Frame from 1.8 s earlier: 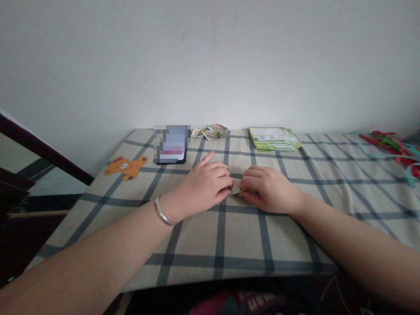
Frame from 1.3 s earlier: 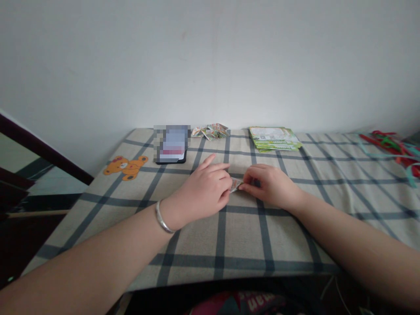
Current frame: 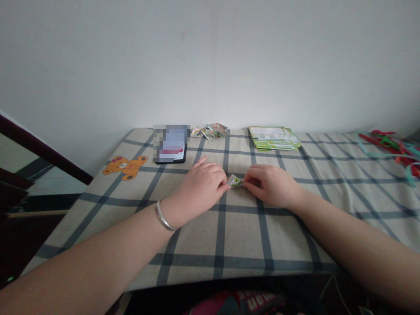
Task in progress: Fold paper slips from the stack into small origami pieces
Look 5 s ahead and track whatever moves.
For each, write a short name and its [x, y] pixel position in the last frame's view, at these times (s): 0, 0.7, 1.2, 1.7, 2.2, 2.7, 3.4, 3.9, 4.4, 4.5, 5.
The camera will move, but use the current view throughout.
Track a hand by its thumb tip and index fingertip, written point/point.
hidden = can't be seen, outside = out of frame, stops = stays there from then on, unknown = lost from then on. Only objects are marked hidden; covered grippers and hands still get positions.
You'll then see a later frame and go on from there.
left hand: [229, 186]/[224, 187] [230, 186]/[225, 189] [232, 187]/[226, 188] [232, 188]/[231, 185] [232, 188]/[231, 187] [233, 187]/[231, 188] [230, 190]/[233, 190] [229, 190]/[230, 191] [228, 188]/[230, 185] [227, 189]/[228, 186] [225, 187]/[225, 190]
right hand: [247, 184]/[250, 188] [239, 181]/[242, 183] [241, 180]/[243, 182] [241, 180]/[244, 182] [240, 188]/[237, 184] [239, 185]/[237, 182] [239, 185]/[236, 182] [237, 184]/[236, 178] [236, 185]/[236, 180] [238, 185]/[236, 180] [240, 183]/[236, 179]

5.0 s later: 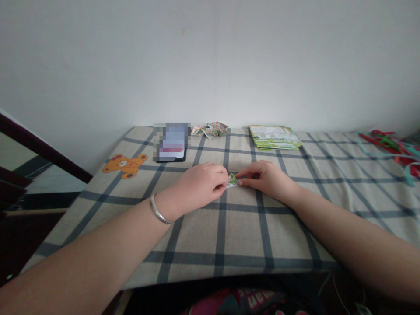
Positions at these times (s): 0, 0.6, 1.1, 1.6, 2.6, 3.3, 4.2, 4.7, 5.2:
left hand: [225, 185]/[225, 189] [227, 190]/[230, 189] [227, 191]/[228, 190] [222, 193]/[224, 192] [221, 190]/[221, 191] [227, 187]/[228, 185] [234, 185]/[234, 177] stops
right hand: [240, 182]/[237, 178] [240, 183]/[238, 182] [241, 185]/[234, 188] [244, 187]/[238, 188] [253, 183]/[247, 186] [243, 183]/[241, 179] [237, 180]/[236, 174] [237, 183]/[240, 175] [239, 184]/[239, 178]

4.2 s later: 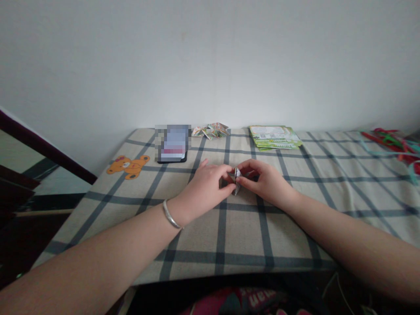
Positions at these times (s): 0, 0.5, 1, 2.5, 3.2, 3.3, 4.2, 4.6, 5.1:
folded green and white paper slip: [236, 180] [236, 181] [236, 182] [237, 189] [236, 189] [235, 189] [236, 187] [236, 183] [236, 180]
left hand: [234, 185]/[235, 177] [234, 187]/[235, 177] [232, 186]/[234, 178] [231, 190]/[237, 189] [230, 194]/[231, 193] [229, 194]/[231, 192] [232, 189]/[237, 180] [231, 184]/[234, 177] [235, 181]/[231, 183]
right hand: [237, 180]/[236, 174] [237, 183]/[241, 175] [239, 184]/[239, 178] [243, 191]/[240, 192] [240, 200]/[240, 202] [241, 201]/[241, 203] [238, 197]/[242, 192] [236, 193]/[243, 186] [236, 183]/[240, 189]

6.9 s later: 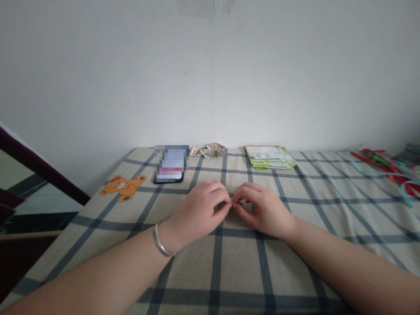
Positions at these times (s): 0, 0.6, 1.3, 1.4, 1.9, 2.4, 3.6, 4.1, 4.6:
right hand: [238, 206]/[236, 206] [243, 208]/[237, 207] [237, 202]/[241, 204] [239, 202]/[241, 203] [246, 202]/[238, 204] [246, 197]/[238, 200] [235, 202]/[234, 201] stops

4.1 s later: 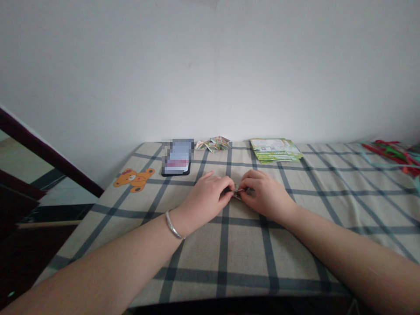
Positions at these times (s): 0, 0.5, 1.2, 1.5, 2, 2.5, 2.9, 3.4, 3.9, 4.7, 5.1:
left hand: [230, 193]/[233, 192] [231, 194]/[231, 192] [228, 191]/[229, 192] [232, 197]/[225, 194] [232, 202]/[226, 199] [236, 200]/[234, 203] [236, 199]/[233, 202] [235, 198]/[233, 200] [232, 195]/[231, 196] [231, 192]/[223, 193] [232, 191]/[223, 194]
right hand: [241, 191]/[240, 194] [241, 193]/[242, 195] [247, 195]/[247, 194] [244, 196]/[246, 196] [242, 196]/[250, 199] [250, 195]/[249, 197] [246, 193]/[246, 195] [237, 195]/[237, 197] [245, 193]/[248, 192] [238, 193]/[246, 195] [238, 192]/[246, 195]

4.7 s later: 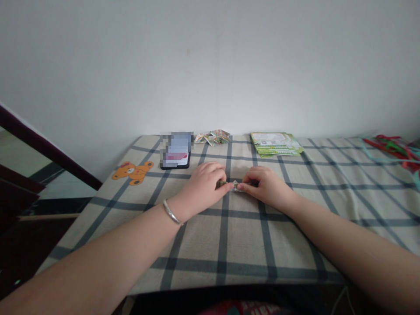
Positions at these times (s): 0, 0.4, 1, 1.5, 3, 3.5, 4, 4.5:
left hand: [231, 185]/[222, 186] [232, 185]/[222, 188] [231, 186]/[222, 189] [230, 186]/[220, 188] [226, 196]/[229, 198] [221, 194]/[223, 197] [220, 193]/[222, 198] [232, 190]/[230, 187]
right hand: [237, 186]/[245, 189] [238, 185]/[245, 189] [237, 187]/[246, 188] [238, 186]/[247, 187] [245, 194]/[239, 197] [249, 193]/[249, 197] [254, 188]/[256, 194] [245, 189]/[249, 184]

